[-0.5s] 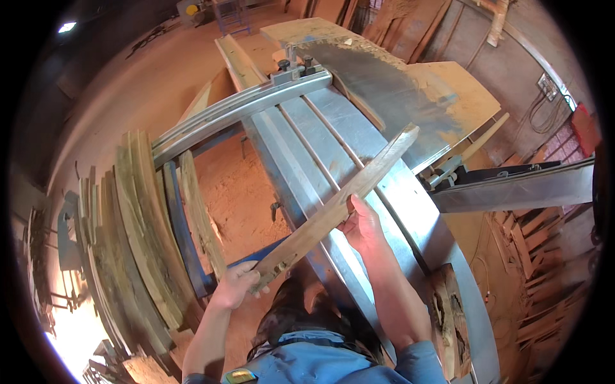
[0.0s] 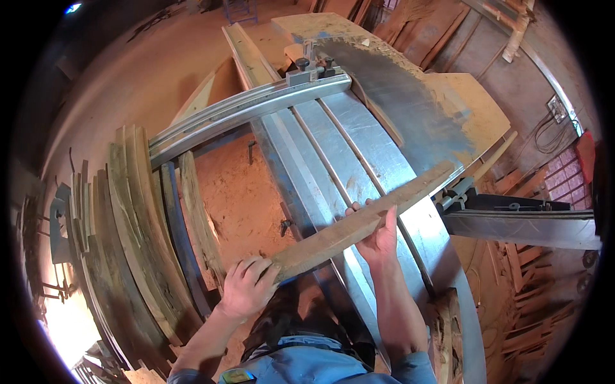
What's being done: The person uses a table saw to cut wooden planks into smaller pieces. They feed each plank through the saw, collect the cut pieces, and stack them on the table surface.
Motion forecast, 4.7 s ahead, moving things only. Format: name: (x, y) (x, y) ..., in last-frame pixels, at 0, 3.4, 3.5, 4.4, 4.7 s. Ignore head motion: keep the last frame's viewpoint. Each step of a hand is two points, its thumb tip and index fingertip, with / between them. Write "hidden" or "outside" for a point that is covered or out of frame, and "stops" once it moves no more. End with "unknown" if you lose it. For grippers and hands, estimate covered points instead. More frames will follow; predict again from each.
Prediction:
long wooden plank: (346, 230) outside outside (207, 383) (208, 383)
left hand: (273, 280)/(275, 265) outside outside outside outside

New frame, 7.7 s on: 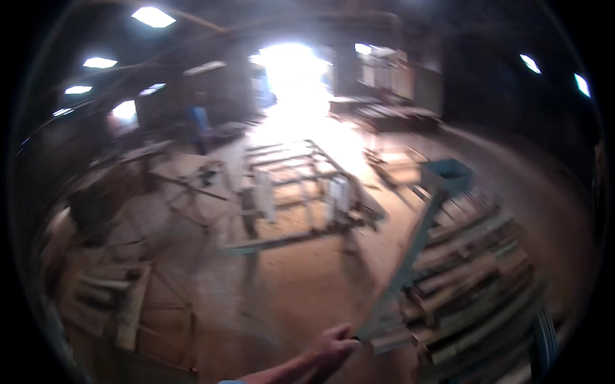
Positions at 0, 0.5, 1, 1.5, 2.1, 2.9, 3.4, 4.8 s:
long wooden plank: (404, 269) (498, 350) hidden hidden hidden hidden hidden hidden
left hand: (353, 344)/(353, 335) (429, 379)/(444, 360) outside unknown

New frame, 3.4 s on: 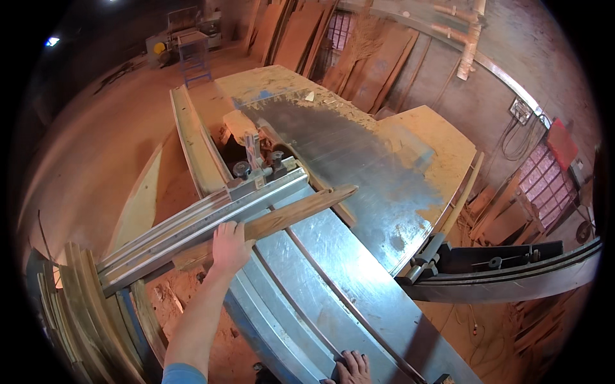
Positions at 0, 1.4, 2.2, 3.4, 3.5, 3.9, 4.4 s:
long wooden plank: (267, 225) (265, 214) (262, 208) (255, 196) (255, 196) (254, 192) (244, 194)
metal sliding saw table with fence: (306, 274) (302, 274) (291, 259) (282, 248) (282, 247) (280, 243) (278, 237)
left hand: (253, 243)/(244, 224) (253, 229)/(235, 205) (246, 225)/(234, 203) (239, 213)/(228, 193) (238, 212)/(227, 192) (239, 207)/(226, 186) (237, 209)/(232, 190)
right hand: (325, 380)/(338, 361) (321, 380)/(334, 359) (253, 224)/(271, 210) (245, 214)/(262, 200) (245, 212)/(261, 199) (251, 210)/(263, 195) (340, 177)/(335, 160)

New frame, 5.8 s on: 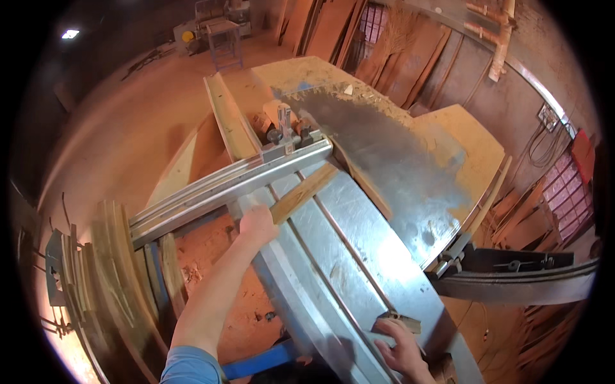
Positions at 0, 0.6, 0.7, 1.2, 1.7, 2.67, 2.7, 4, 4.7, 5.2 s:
long wooden plank: (284, 206) (335, 294) (341, 303) (323, 249) (312, 246) (308, 235) (308, 234) (303, 192) (299, 189) (300, 198)
left hand: (273, 226)/(264, 218) (293, 270)/(297, 243) (295, 272)/(312, 246) (291, 277)/(288, 284) (279, 274)/(278, 280) (283, 255)/(274, 244) (283, 255)/(274, 244) (293, 206)/(286, 189) (285, 204)/(277, 185) (283, 216)/(281, 200)
right hand: (373, 344)/(379, 325) (377, 342)/(358, 332) (393, 346)/(370, 337) (291, 373)/(288, 351) (264, 367)/(270, 349) (260, 375)/(268, 359) (259, 375)/(268, 359) (267, 374)/(273, 363) (267, 367)/(271, 364) (263, 379)/(270, 365)

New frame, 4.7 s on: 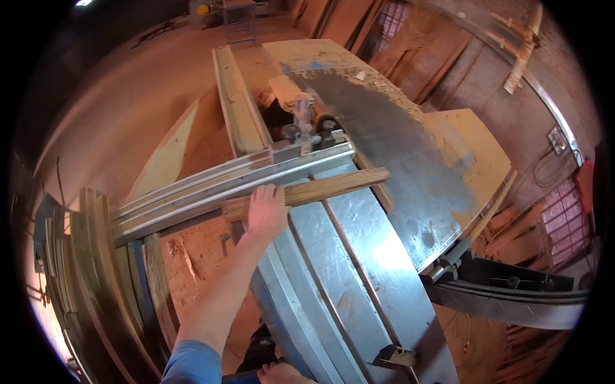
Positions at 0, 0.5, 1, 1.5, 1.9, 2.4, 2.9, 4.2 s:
long wooden plank: (306, 194) (306, 206) (301, 214) (310, 223) (313, 222) (305, 210) (303, 199) (300, 192)
left hand: (288, 209)/(280, 187) (285, 224)/(284, 207) (236, 239)/(235, 222) (233, 253)/(238, 241) (232, 252)/(235, 239) (230, 234)/(228, 224) (234, 228)/(225, 211) (288, 207)/(281, 189)
right hand: (261, 380)/(265, 375) outside/(264, 377) outside/(266, 379) outside/(266, 379) outside/(267, 383) outside/(264, 383) outside/(264, 383) (264, 379)/(265, 372)

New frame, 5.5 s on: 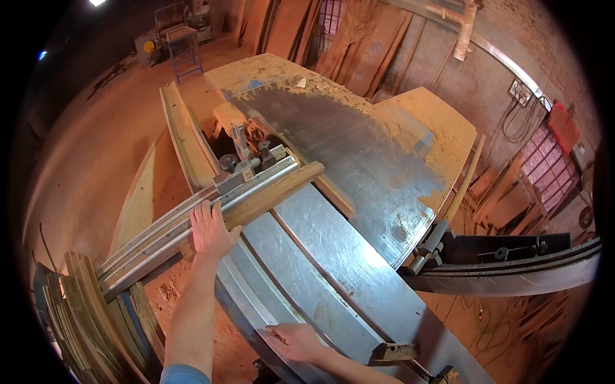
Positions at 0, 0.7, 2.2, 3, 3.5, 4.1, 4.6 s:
long wooden plank: (252, 207) (248, 200) (242, 209) (260, 246) (257, 248) (270, 271) (270, 279)
tapered wooden offcut: (396, 352) (396, 352) (404, 343) (335, 151) (359, 196) (421, 300) (419, 370)
small wooden block: hidden hidden (315, 169) (315, 169) (346, 211) (377, 300) (377, 300)
left hand: (238, 229)/(217, 201) (235, 221)/(215, 194) (225, 232)/(215, 218) (244, 291)/(227, 273) (239, 291)/(226, 274) (260, 313)/(247, 297) (368, 272)/(366, 259)
right hand: (268, 336)/(269, 331) (262, 328)/(265, 325) (398, 347)/(396, 338) (345, 157)/(346, 154) (370, 199)/(370, 195) (425, 314)/(418, 305) (419, 375)/(407, 366)

